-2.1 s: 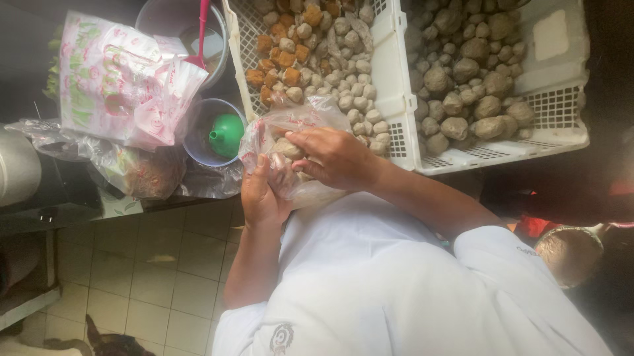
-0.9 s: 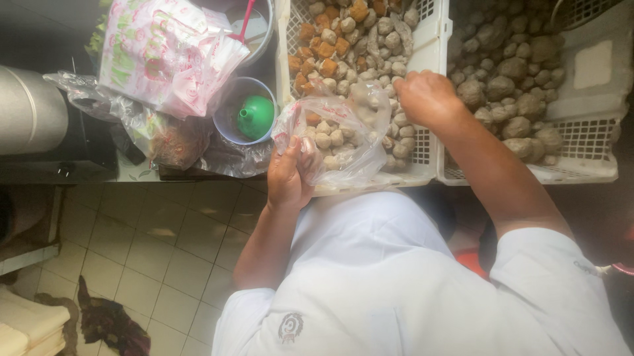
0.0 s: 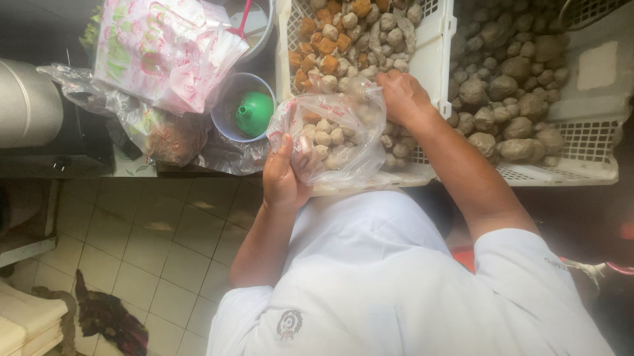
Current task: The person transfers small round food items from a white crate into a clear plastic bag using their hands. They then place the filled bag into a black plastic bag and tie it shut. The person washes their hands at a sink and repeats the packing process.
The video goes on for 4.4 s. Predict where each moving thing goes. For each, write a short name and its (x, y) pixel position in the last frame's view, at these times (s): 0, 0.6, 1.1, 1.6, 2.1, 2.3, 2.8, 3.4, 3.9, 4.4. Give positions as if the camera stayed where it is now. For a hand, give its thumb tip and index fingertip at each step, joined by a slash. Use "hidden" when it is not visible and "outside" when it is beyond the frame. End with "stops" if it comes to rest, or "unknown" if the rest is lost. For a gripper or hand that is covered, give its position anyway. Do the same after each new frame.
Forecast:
right hand: (380, 94)/(383, 84) (354, 104)/(345, 94) (387, 119)/(382, 111) (377, 97)/(381, 82) (386, 92)/(378, 88) (377, 102)/(382, 91) (375, 111)/(368, 90) (363, 84)/(364, 90) (393, 84)/(391, 77) (401, 72)/(408, 70)

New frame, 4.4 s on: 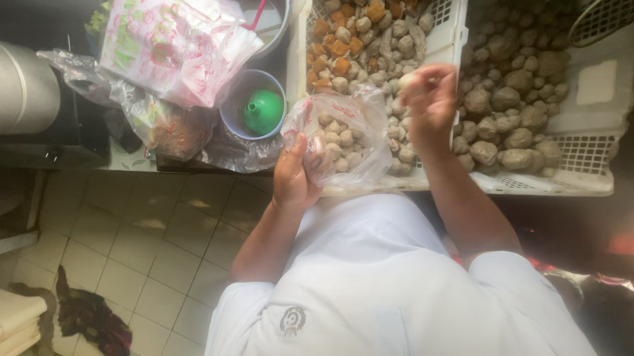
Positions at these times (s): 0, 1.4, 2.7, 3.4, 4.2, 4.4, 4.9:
clear plastic bag of meatballs: (339, 137) (336, 136) (346, 127) (356, 104) (339, 101) (342, 101) (352, 89)
left hand: (302, 136)/(310, 105) (298, 137)/(306, 106) (322, 85)/(339, 88) (297, 61)/(311, 42) (275, 29)/(288, 13) (290, 35)/(303, 20) (307, 3)/(313, 4)
right hand: (411, 80)/(417, 79) (393, 75)/(391, 61) (380, 90)/(382, 81) (433, 36)/(447, 33) (398, 111)/(394, 107) (401, 86)/(401, 76) (364, 134)/(370, 98)

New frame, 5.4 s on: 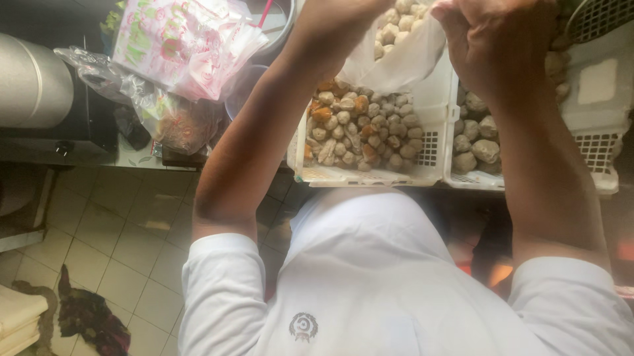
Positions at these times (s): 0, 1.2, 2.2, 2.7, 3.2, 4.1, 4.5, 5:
clear plastic bag of meatballs: (394, 40) (354, 69) (355, 80) (360, 100) (368, 123) (374, 129) (379, 138) (376, 123)
left hand: (385, 1)/(375, 11) (333, 20)/(329, 35) (351, 13)/(351, 6) (345, 82)/(358, 58) (379, 141)/(382, 104) (365, 142)/(362, 115) (358, 131)/(365, 122) (331, 130)/(337, 112)
right hand: (454, 11)/(464, 18) (339, 157)/(333, 149) (368, 155)/(356, 143) (376, 137)/(376, 131) (422, 59)/(426, 47) (419, 108)/(412, 100) (435, 143)/(417, 136) (424, 134)/(416, 86)

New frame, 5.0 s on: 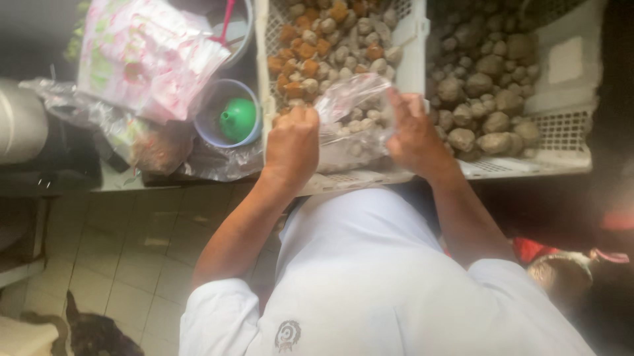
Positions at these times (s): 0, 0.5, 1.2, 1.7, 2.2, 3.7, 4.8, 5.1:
clear plastic bag of meatballs: (352, 127) (348, 128) (345, 143) (352, 135) (360, 141) (383, 145) (334, 150) (334, 147)
left hand: (308, 137)/(312, 119) (313, 104)/(319, 108) (319, 107)/(329, 101) (351, 160)/(342, 175) (342, 171)/(344, 154) (331, 144)/(334, 133) (326, 171)/(336, 167) (326, 173)/(336, 168)
right hand: (400, 134)/(388, 88) (368, 139)/(371, 128) (374, 175)/(357, 137) (368, 143)/(372, 123) (382, 158)/(397, 156) (504, 117)/(509, 109) (306, 102)/(295, 59) (305, 78)/(294, 54)

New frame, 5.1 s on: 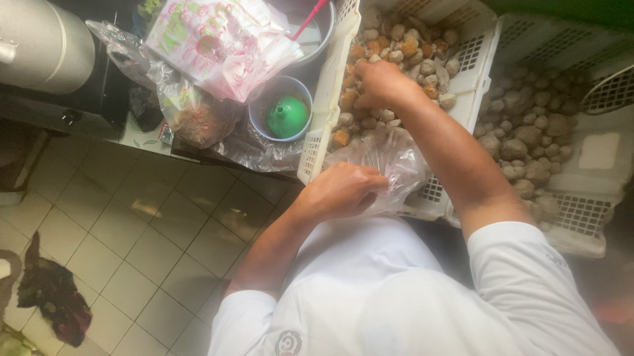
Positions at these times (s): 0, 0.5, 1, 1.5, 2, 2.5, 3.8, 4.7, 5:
clear plastic bag of meatballs: (384, 170) (383, 167) (388, 167) (394, 176) (393, 182) (412, 184) (400, 161) (377, 174) (384, 177)
left hand: (370, 193)/(381, 191) (371, 193)/(380, 190) (373, 189)/(378, 184) (374, 142)/(381, 145) (381, 154)/(388, 153) (362, 200)/(373, 190) (367, 150)/(373, 136) (380, 201)/(367, 206) (382, 205)/(372, 206)
right hand: (360, 94)/(356, 68) (359, 105)/(352, 91) (388, 35)/(399, 20) (397, 192)/(417, 173) (427, 178)/(416, 174) (481, 196)/(473, 183) (382, 195)/(382, 184) (398, 185)/(402, 156) (416, 213)/(405, 186)

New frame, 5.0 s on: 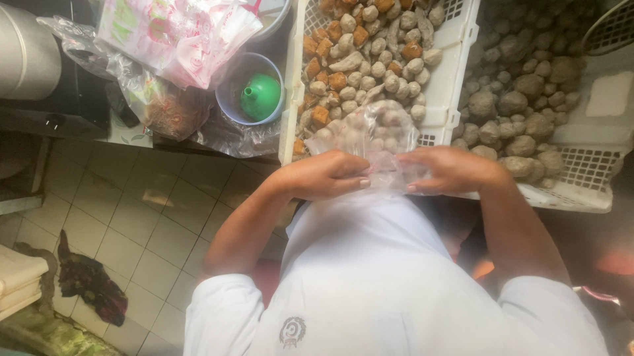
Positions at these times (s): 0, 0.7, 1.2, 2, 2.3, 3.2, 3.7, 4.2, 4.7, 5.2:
clear plastic bag of meatballs: (369, 148) (368, 148) (365, 147) (365, 143) (366, 143) (359, 147) (355, 140) (377, 147) (377, 147) (375, 141)
left hand: (366, 179)/(358, 180) (347, 134)/(356, 135) (335, 137)/(347, 125) (339, 137)/(342, 144) (334, 134)/(347, 132) (333, 134)/(343, 134) (328, 133)/(342, 117) (340, 139)/(355, 139) (337, 137)/(353, 136) (338, 134)/(355, 125)
right hand: (407, 181)/(394, 154) (388, 91)/(387, 80) (400, 133)/(396, 121) (384, 84)/(375, 72) (397, 81)/(397, 65) (347, 74)/(363, 63) (352, 160)/(349, 145) (417, 172)/(413, 163) (405, 79)/(403, 75) (415, 77)/(417, 72)

